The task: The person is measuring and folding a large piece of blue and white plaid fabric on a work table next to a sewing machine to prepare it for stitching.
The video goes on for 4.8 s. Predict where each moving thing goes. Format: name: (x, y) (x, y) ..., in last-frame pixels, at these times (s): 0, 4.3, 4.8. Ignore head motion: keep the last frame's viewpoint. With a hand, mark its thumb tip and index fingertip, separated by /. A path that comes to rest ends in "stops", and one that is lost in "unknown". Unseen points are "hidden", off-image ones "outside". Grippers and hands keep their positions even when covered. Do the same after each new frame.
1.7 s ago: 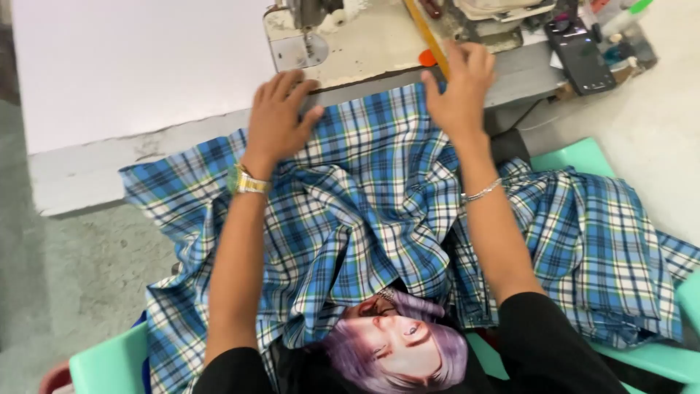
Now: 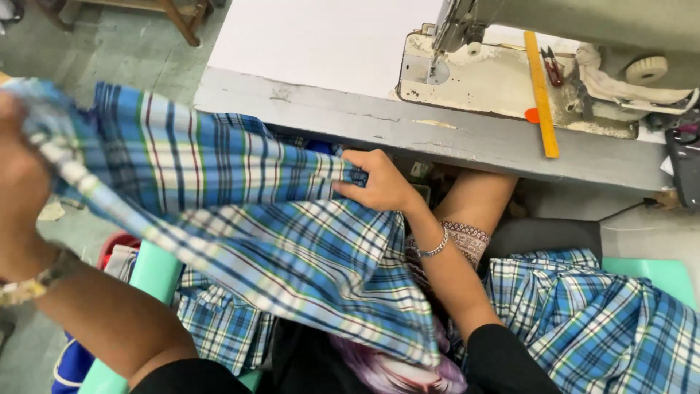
blue and white plaid fabric: (252, 213) (410, 174) (412, 192)
left hand: (20, 121)/(13, 96) (271, 46)/(252, 36) (347, 81)/(343, 93)
right hand: (329, 182)/(355, 182) (681, 128)/(673, 130) (416, 121)/(426, 103)

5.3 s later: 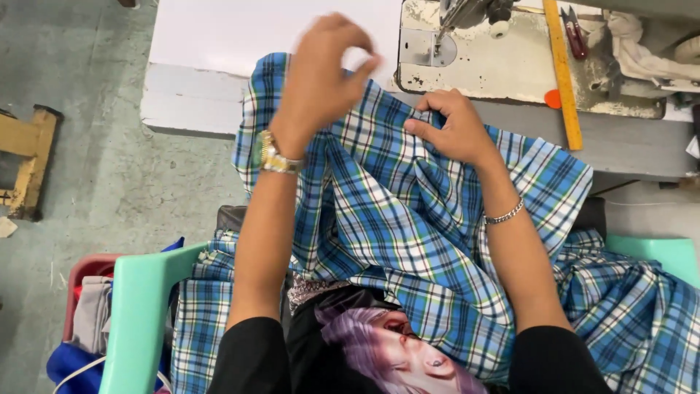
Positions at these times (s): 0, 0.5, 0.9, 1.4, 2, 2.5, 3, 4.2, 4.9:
blue and white plaid fabric: (405, 208) (411, 208) (411, 208) (412, 208) (410, 209) (409, 218) (409, 218) (408, 221) (410, 224)
left hand: (378, 60)/(369, 58) (410, 109)/(392, 119) (405, 115)/(403, 111) (403, 98)/(395, 99) (397, 98)/(396, 102) (401, 105)/(397, 104) (385, 96)/(397, 91) (391, 92)/(379, 104) (387, 115)/(413, 113)
right hand: (404, 121)/(420, 126) (419, 120)/(420, 110) (405, 111)/(410, 115) (412, 104)/(404, 89) (416, 108)/(401, 93) (411, 116)/(399, 105) (411, 117)/(399, 102) (420, 112)/(401, 97) (424, 110)/(406, 101)

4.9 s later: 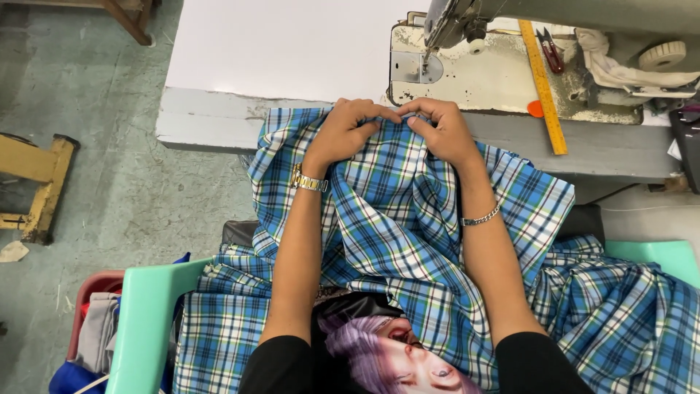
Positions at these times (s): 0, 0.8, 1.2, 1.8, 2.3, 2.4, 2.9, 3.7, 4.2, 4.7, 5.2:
left hand: (376, 123)/(399, 120) (378, 101)/(371, 111) (376, 103)/(373, 109) (374, 109)/(389, 110) (380, 116)/(393, 112) (381, 115)/(391, 111) (388, 117)/(388, 120) (385, 109)/(375, 128) (386, 110)/(381, 125) (386, 111)/(382, 124) (367, 94)/(366, 123)
right hand: (411, 119)/(394, 111) (406, 114)/(401, 115) (403, 114)/(400, 117) (404, 115)/(401, 118) (403, 116)/(401, 119) (403, 116)/(401, 119) (399, 119)/(401, 124) (399, 119)/(400, 124) (399, 118)/(399, 123) (398, 119)/(400, 125) (419, 96)/(406, 120)

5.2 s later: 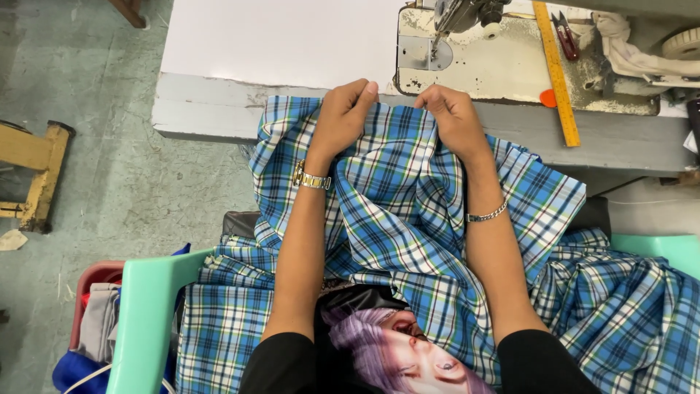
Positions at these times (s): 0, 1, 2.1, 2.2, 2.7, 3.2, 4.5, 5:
left hand: (373, 82)/(372, 112) (319, 54)/(369, 70) (341, 58)/(386, 65) (338, 58)/(384, 66) (325, 59)/(370, 58) (306, 65)/(352, 54) (295, 140)/(248, 139) unknown
right hand: (428, 84)/(414, 110) (382, 98)/(379, 96) (356, 93)/(359, 98) (353, 96)/(357, 103) (350, 91)/(345, 89) (321, 112)/(310, 105) (471, 157)/(492, 172) unknown

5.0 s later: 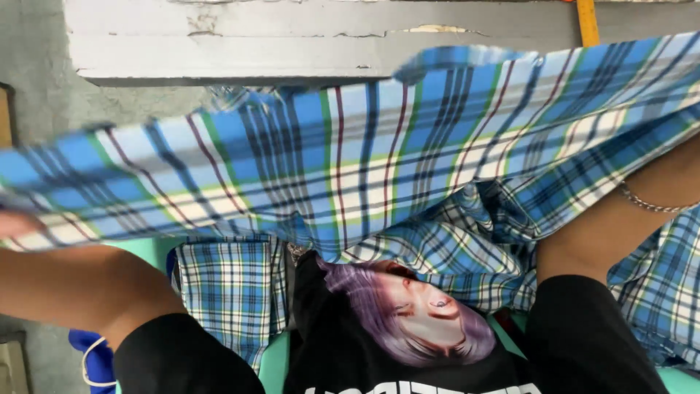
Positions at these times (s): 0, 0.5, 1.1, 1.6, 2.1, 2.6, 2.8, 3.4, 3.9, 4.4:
blue and white plaid fabric: (385, 145) (381, 132) (380, 130) (359, 131) (370, 131) (379, 116) (379, 120) (361, 124) (361, 131) (366, 136)
yellow ruler: (587, 20) (589, 6) outside outside outside outside outside outside outside (348, 29)

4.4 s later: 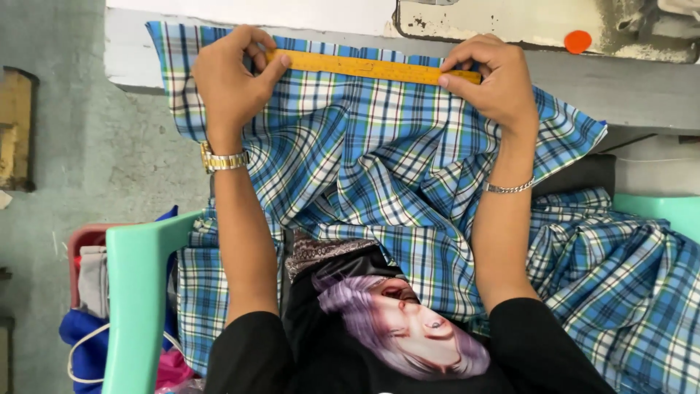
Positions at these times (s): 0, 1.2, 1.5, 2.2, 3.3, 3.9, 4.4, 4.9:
yellow ruler: (374, 69) (391, 64) stops
left hand: (289, 50)/(274, 49) (316, 49)/(286, 51) (316, 49)/(286, 51) (307, 45)/(285, 54) (306, 45)/(284, 53) (311, 45)/(286, 51) (311, 43)/(292, 59) (310, 44)/(286, 65)

